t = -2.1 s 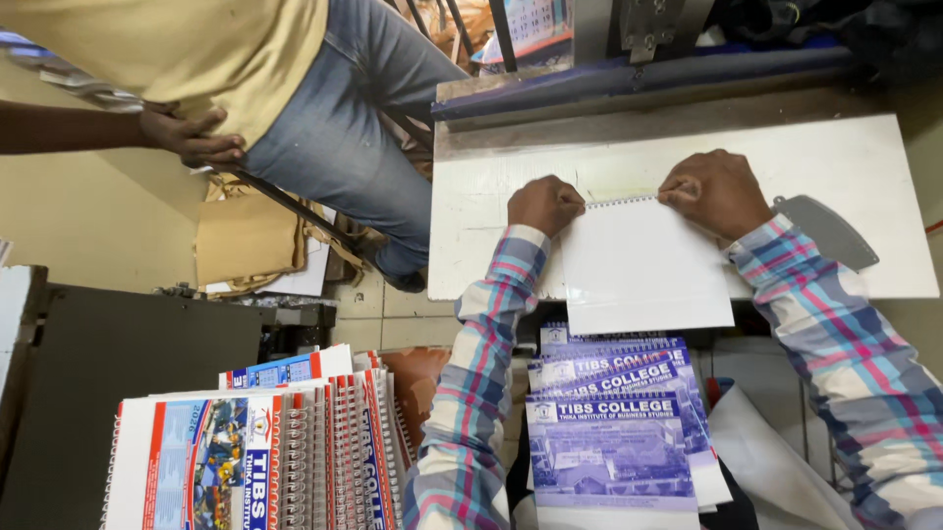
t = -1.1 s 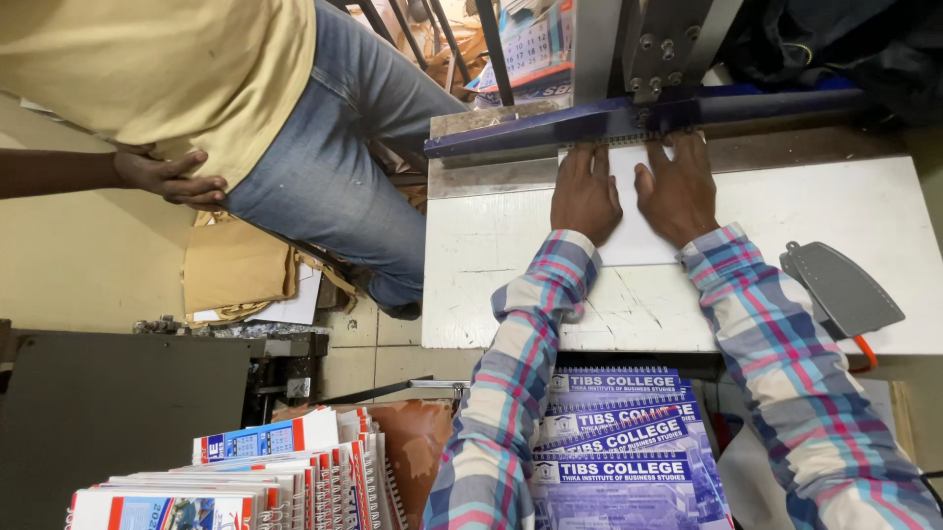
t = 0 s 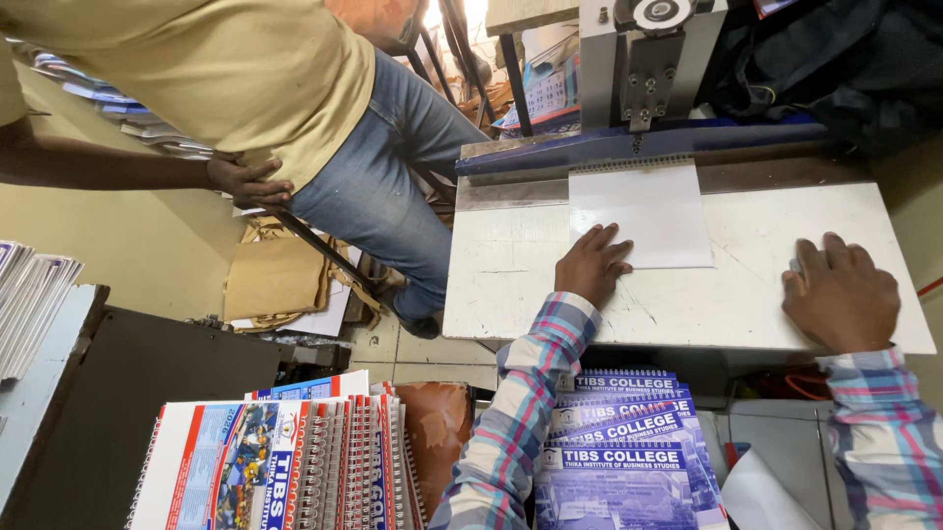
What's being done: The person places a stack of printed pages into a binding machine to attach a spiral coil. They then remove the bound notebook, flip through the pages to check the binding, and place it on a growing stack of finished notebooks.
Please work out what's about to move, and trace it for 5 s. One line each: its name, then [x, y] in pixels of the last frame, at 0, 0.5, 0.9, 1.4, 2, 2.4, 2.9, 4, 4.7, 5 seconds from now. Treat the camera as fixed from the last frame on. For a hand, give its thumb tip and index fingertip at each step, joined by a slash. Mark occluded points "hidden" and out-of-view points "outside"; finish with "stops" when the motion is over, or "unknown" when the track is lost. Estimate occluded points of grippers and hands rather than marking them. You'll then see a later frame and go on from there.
spiral-bound desk calendar: [639, 215] [640, 220] [643, 218] [642, 216] [674, 187] [715, 339] [693, 306] [694, 294] [672, 435] [634, 483]
left hand: [630, 269]/[635, 251] [631, 269]/[637, 251] [634, 268]/[639, 249] [636, 269]/[637, 246] [557, 152]/[555, 170] [613, 402]/[655, 367] [588, 399]/[581, 332] [590, 406]/[593, 373] [574, 490]/[579, 437] outside
right hand: [795, 281]/[806, 249] [802, 279]/[813, 252] [806, 292]/[812, 257] [803, 300]/[822, 262] [725, 293]/[753, 253] [785, 418]/[840, 342] [841, 361]/[774, 314] [771, 363]/[787, 292] [762, 419]/[753, 388] [705, 457]/[703, 422]

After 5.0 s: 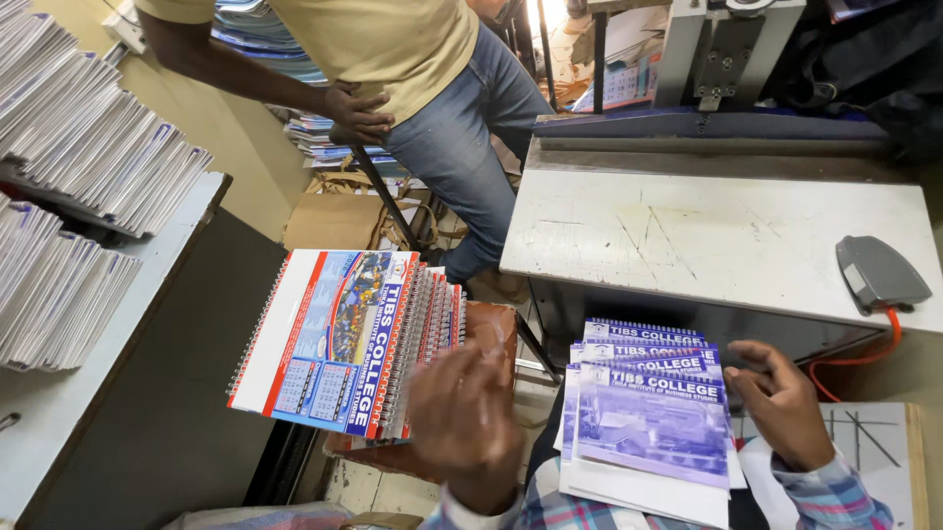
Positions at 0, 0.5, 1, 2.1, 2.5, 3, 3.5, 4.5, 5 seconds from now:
spiral-bound desk calendar: [324, 340] [331, 333] [395, 356] [685, 272] [689, 229] [690, 204] [691, 199] [686, 204] [697, 192]
left hand: [490, 381]/[490, 368] [374, 390]/[383, 390] [440, 455]/[433, 449] [654, 207]/[659, 205] [665, 186]/[680, 173] [679, 167]/[674, 151] [680, 166]/[681, 150] [687, 241]/[683, 214] [686, 235]/[685, 212]
right hand: [730, 379]/[731, 357] [517, 383]/[507, 371] [454, 369]/[444, 355] [709, 218]/[707, 216] [722, 176]/[726, 177] [700, 171]/[710, 158] [696, 169]/[710, 155] [683, 179]/[705, 158] [854, 255]/[868, 241]

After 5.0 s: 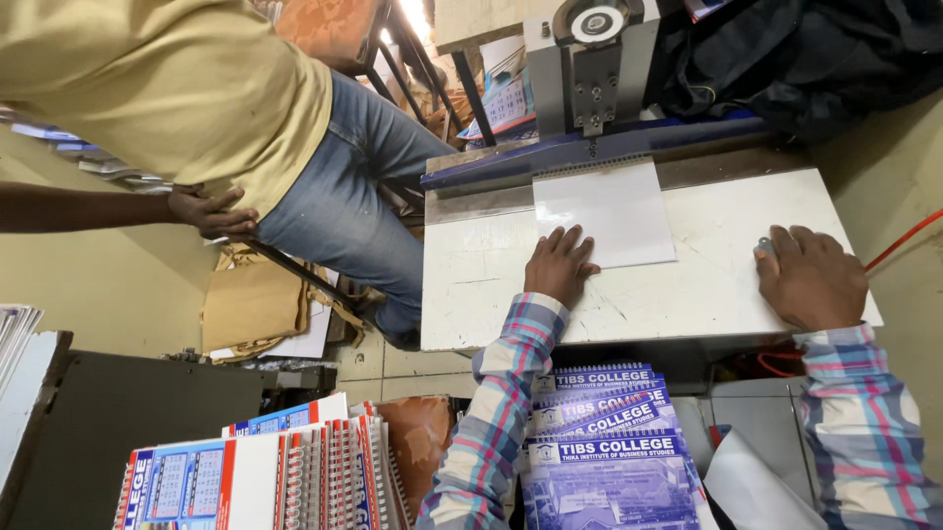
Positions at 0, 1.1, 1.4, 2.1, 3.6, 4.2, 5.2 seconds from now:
spiral-bound desk calendar: [604, 215] [614, 215] [638, 347] [606, 466] stops
spiral-bound desk calendar: [199, 487] [199, 487] [199, 487] [230, 500] [286, 454] [249, 478] [623, 285]
left hand: [603, 268]/[595, 243] [509, 191]/[512, 203] [549, 395]/[563, 368] outside outside outside [593, 304]/[592, 305]
right hand: [771, 257]/[781, 238] [657, 323]/[655, 294] [745, 482]/[717, 424] outside/[500, 510] outside outside [659, 304]/[660, 293]

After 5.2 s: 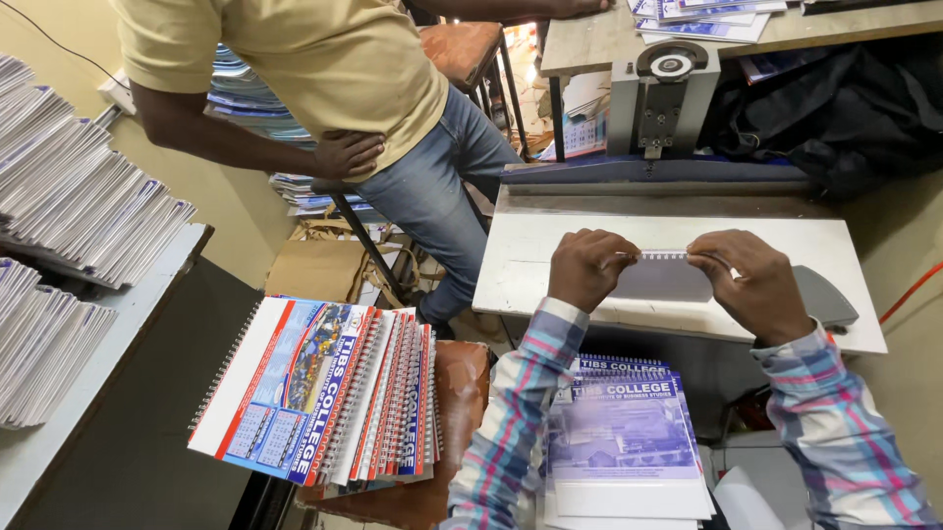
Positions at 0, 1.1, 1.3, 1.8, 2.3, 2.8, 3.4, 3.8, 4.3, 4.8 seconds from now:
spiral-bound desk calendar: [663, 277] [640, 238] [640, 230] [640, 227] [634, 226] [646, 223] [648, 226] [657, 201] [669, 329] [662, 353]
left hand: [639, 264]/[639, 262] [631, 220]/[632, 213] [627, 212]/[625, 197] [632, 210]/[622, 191] [636, 271]/[634, 253] [629, 269]/[633, 252] [629, 270]/[631, 255] [626, 159]/[612, 173] [607, 293]/[614, 304] [534, 386]/[603, 370]
right hand: [693, 268]/[695, 259] [657, 199]/[665, 212] [657, 196]/[667, 205] [644, 211]/[654, 199] [638, 208]/[653, 196] [784, 304]/[798, 276] [779, 302]/[801, 271] [708, 298]/[723, 249] [721, 343]/[721, 305] [694, 280]/[694, 261]

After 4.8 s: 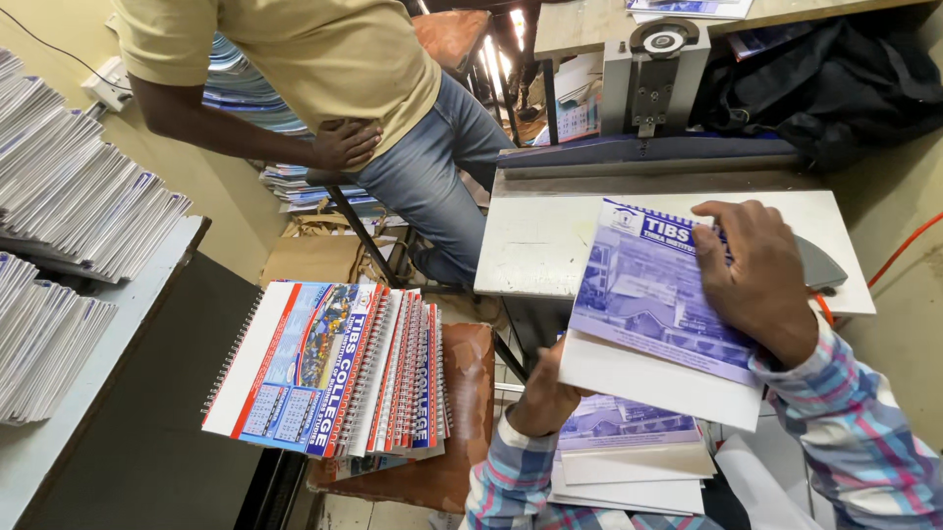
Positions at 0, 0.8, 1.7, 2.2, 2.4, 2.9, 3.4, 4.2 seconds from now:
spiral-bound desk calendar: [670, 312] [675, 259] [638, 336] [627, 385] [618, 400] stops
spiral-bound desk calendar: [295, 367] [295, 367] [295, 367] [295, 367] [300, 371] [309, 354] [340, 383] [642, 270]
left hand: [546, 352]/[611, 335] [552, 345]/[569, 323] [544, 366]/[544, 338] [421, 395]/[406, 383] [362, 410]/[359, 397] [357, 426]/[355, 418] [384, 473]/[385, 463] [621, 208]/[619, 205]
right hand: [700, 240]/[698, 225] [738, 224]/[749, 177] [743, 295]/[708, 268] [690, 361]/[703, 320] [658, 366]/[653, 340] [462, 412]/[447, 401] [408, 383]/[391, 367] [660, 207]/[658, 206]

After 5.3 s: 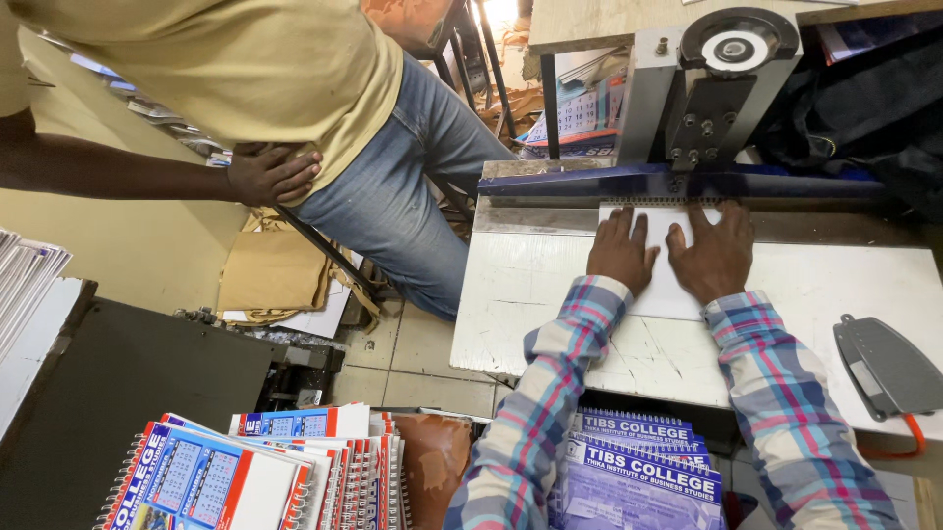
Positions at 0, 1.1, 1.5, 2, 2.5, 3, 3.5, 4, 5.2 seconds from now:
spiral-bound desk calendar: [663, 261] [681, 256] [686, 259] [738, 278] outside outside stops
spiral-bound desk calendar: [203, 486] [203, 486] [203, 486] [203, 486] [203, 486] outside outside [720, 366] [667, 295]
left hand: [674, 259]/[653, 219] [664, 315]/[671, 294] [670, 298]/[677, 277] [621, 206]/[622, 208] outside outside outside [693, 362]/[693, 349] [638, 238]/[642, 237]
right hand: [672, 226]/[690, 208] [850, 341]/[860, 319] [832, 357]/[856, 319] [811, 382]/[798, 356] [667, 517]/[654, 464] outside [697, 505]/[633, 456] [768, 397]/[762, 375] [699, 248]/[708, 246]

